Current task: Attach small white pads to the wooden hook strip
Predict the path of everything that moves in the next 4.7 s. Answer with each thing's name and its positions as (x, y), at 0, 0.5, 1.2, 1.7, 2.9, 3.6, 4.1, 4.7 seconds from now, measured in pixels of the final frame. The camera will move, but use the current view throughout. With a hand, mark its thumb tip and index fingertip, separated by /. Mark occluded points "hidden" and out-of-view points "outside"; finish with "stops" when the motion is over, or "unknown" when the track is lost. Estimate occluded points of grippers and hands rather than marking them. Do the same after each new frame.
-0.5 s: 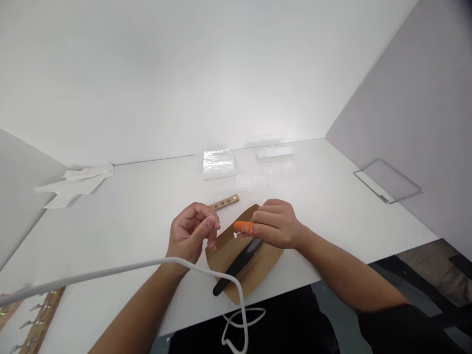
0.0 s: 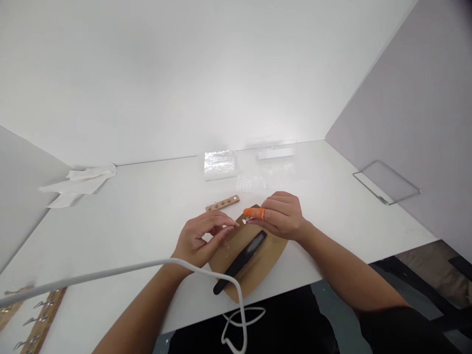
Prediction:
brown paper tray: (248, 256) (248, 256) (248, 256) (248, 256) (248, 256) (248, 256) (238, 243) (237, 246)
black nail file: (240, 262) (240, 262) (240, 262) (240, 262) (240, 262) (240, 262) (225, 249) (228, 253)
small metal peg holder: (249, 220) (250, 214) (250, 214) (240, 224) (239, 222) (253, 195) (252, 192) (238, 194)
left hand: (230, 230)/(239, 229) (238, 240)/(241, 246) (237, 238)/(239, 241) (235, 233)/(239, 223) (231, 225)/(235, 223) (229, 232)/(230, 228) (222, 219)/(225, 216) (207, 212)/(209, 204)
right hand: (247, 221)/(250, 215) (250, 214)/(251, 208) (249, 214)/(251, 208) (241, 223)/(249, 221) (238, 228)/(243, 226) (251, 197)/(249, 197) (248, 193)/(249, 193) (234, 197)/(235, 197)

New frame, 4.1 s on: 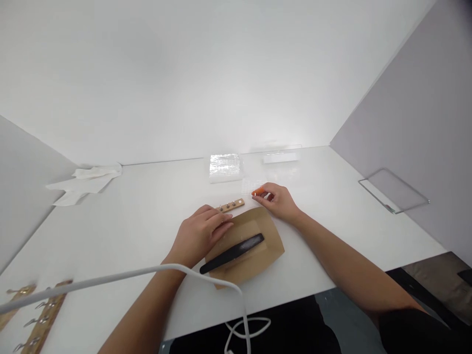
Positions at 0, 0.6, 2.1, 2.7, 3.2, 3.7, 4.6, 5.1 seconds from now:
small metal peg holder: (258, 196) (244, 198) (242, 202) stops
left hand: (228, 223)/(231, 219) (212, 214)/(214, 206) (218, 215)/(217, 211) (218, 215)/(218, 211) (217, 212)/(217, 207) (210, 206)/(213, 203) (203, 204)/(198, 194) (203, 205)/(199, 196)
right hand: (254, 197)/(254, 197) (240, 200)/(241, 200) (242, 202)/(243, 202) (242, 202)/(241, 201) (247, 191)/(242, 183) (275, 178)/(266, 170) (258, 190)/(260, 173) (259, 191)/(261, 181)

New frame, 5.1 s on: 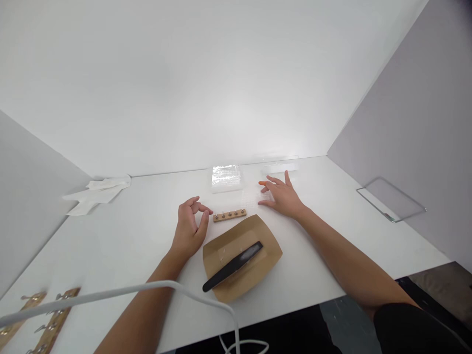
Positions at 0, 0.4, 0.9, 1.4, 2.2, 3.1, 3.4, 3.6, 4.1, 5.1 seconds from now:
clear sheet of white adhesive pads: hidden (260, 199) (261, 201) (261, 201) (261, 192) (241, 228) (240, 232) (240, 231) (239, 230) (221, 218)
left hand: (206, 214)/(202, 205) (209, 216)/(203, 201) (209, 216)/(203, 201) (209, 215)/(203, 204) (208, 215)/(209, 211) (240, 240)/(235, 225) (235, 233)/(227, 231) (233, 233)/(229, 232) (235, 239)/(233, 233) (205, 212)/(197, 216)
right hand: (260, 200)/(261, 191) (262, 199)/(255, 192) (260, 208)/(258, 194) (260, 214)/(258, 195) (260, 198)/(261, 186) (242, 227)/(238, 224) (242, 230)/(235, 231) (241, 229)/(235, 229) (236, 234)/(236, 227) (257, 196)/(253, 193)

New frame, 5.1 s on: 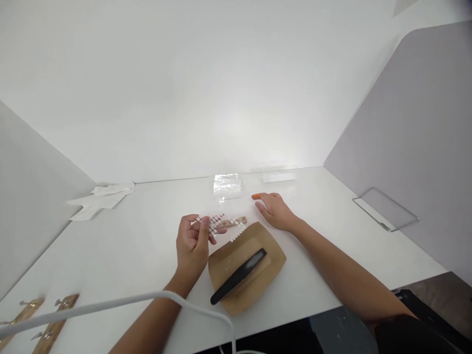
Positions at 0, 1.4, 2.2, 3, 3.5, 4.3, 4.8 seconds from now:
brown paper tray: (247, 267) (247, 267) (273, 260) (362, 228) stops
black nail file: (239, 275) (239, 275) (263, 264) (350, 224) (346, 222) (339, 216) (339, 216)
clear sheet of white adhesive pads: (223, 224) (216, 220) (211, 217) (224, 223) (238, 245) (239, 240) (249, 231)
left hand: (209, 218)/(200, 222) (202, 215)/(194, 219) (195, 211)/(186, 217) (210, 215)/(202, 218) (230, 228)/(223, 228) (230, 234)/(224, 235) (237, 240)/(234, 233)
right hand: (258, 203)/(254, 200) (264, 198)/(260, 196) (283, 231)/(289, 237) (394, 243)/(395, 248) (321, 207)/(320, 208) (246, 238)/(247, 237) (253, 226)/(254, 221)

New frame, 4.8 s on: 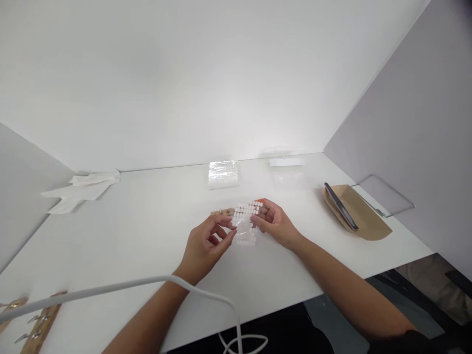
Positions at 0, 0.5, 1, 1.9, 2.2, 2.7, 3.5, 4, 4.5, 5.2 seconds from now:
clear sheet of white adhesive pads: (246, 222) (254, 230) (254, 231) (256, 227) (270, 219) hidden hidden hidden hidden hidden
small metal peg holder: hidden hidden hidden hidden hidden hidden hidden hidden (230, 204) (229, 219)
left hand: (235, 232)/(231, 225) (240, 239)/(240, 233) (238, 239)/(241, 237) (235, 233)/(237, 235) (229, 229)/(231, 231) (216, 218)/(218, 218) (215, 217)/(217, 217) (214, 217)/(216, 216) (214, 215)/(215, 215) (221, 224)/(226, 221)
right hand: (251, 218)/(252, 212) (246, 226)/(244, 219) (245, 231)/(248, 224) (247, 227)/(251, 220) (261, 214)/(266, 204) (244, 209)/(249, 187) (227, 211)/(229, 205) (231, 206)/(228, 211) (230, 207)/(230, 204) (228, 228)/(238, 211)

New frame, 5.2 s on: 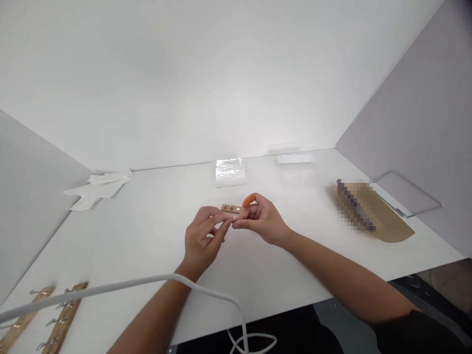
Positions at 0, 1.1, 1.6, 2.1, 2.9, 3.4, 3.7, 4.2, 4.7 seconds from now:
small metal peg holder: (237, 217) (239, 219) (240, 222) (242, 225) (241, 225) (247, 200) (240, 203) (239, 206) (241, 209)
left hand: (229, 222)/(233, 219) (229, 224)/(236, 223) (229, 227)/(237, 226) (233, 232)/(241, 231) (231, 234)/(237, 234) (226, 221)/(229, 215) (223, 216)/(221, 202) (229, 213)/(225, 196) (231, 213)/(226, 201)
right hand: (236, 226)/(246, 209) (239, 227)/(252, 214) (241, 230)/(254, 216) (242, 236)/(255, 220) (242, 236)/(254, 220) (246, 201)/(258, 198) (241, 205)/(251, 202) (239, 208)/(248, 206) (242, 212)/(245, 208)

